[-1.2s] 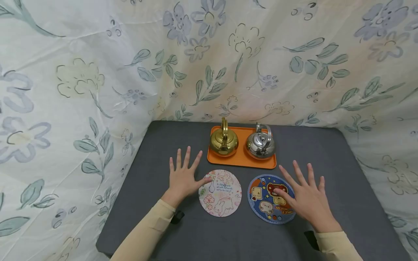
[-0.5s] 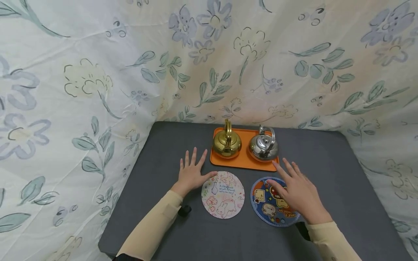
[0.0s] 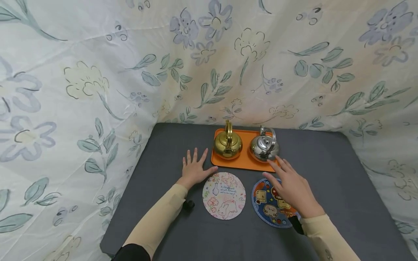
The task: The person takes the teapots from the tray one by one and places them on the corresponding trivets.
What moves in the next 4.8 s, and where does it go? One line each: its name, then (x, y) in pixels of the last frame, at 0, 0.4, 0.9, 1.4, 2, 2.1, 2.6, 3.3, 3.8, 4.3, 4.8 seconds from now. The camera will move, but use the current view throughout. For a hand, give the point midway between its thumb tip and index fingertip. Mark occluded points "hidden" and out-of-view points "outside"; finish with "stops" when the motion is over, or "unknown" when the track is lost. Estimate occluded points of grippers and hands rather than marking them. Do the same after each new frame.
right hand: (268, 168) (266, 162) (261, 149) (249, 138) (240, 133) (238, 132) (234, 131) (229, 133) (228, 136) stops

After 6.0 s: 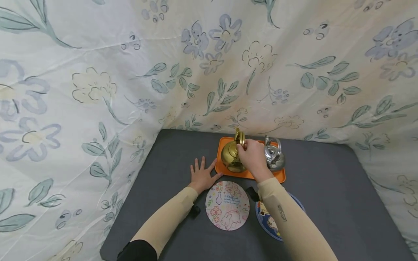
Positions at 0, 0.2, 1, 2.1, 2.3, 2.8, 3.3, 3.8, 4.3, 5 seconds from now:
gold teapot: (234, 156) (235, 157) (235, 163) (235, 175) (235, 177) (231, 184) (230, 189) (229, 191) (227, 195) (227, 197)
right hand: (242, 149) (242, 149) (242, 156) (242, 166) (241, 168) (238, 176) (236, 181) (234, 183) (231, 188) (231, 191)

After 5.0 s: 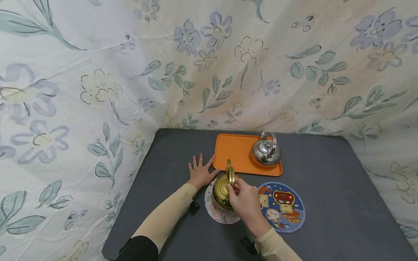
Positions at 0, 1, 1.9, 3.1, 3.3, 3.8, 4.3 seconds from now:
right hand: (229, 183) (243, 174) (272, 147) (278, 132) (278, 133) (273, 140) (274, 139)

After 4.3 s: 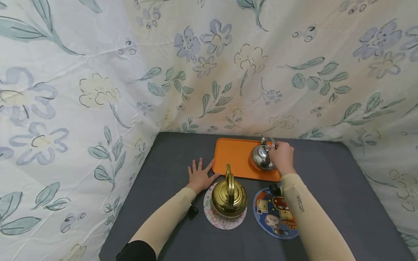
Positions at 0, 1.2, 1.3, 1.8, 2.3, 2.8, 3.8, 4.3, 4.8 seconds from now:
silver teapot: (265, 157) (267, 160) (267, 161) (269, 164) (269, 171) (274, 178) (280, 194) (281, 202) (281, 206)
right hand: (274, 147) (279, 150) (280, 148) (284, 153) (285, 161) (289, 168) (297, 187) (298, 195) (297, 200)

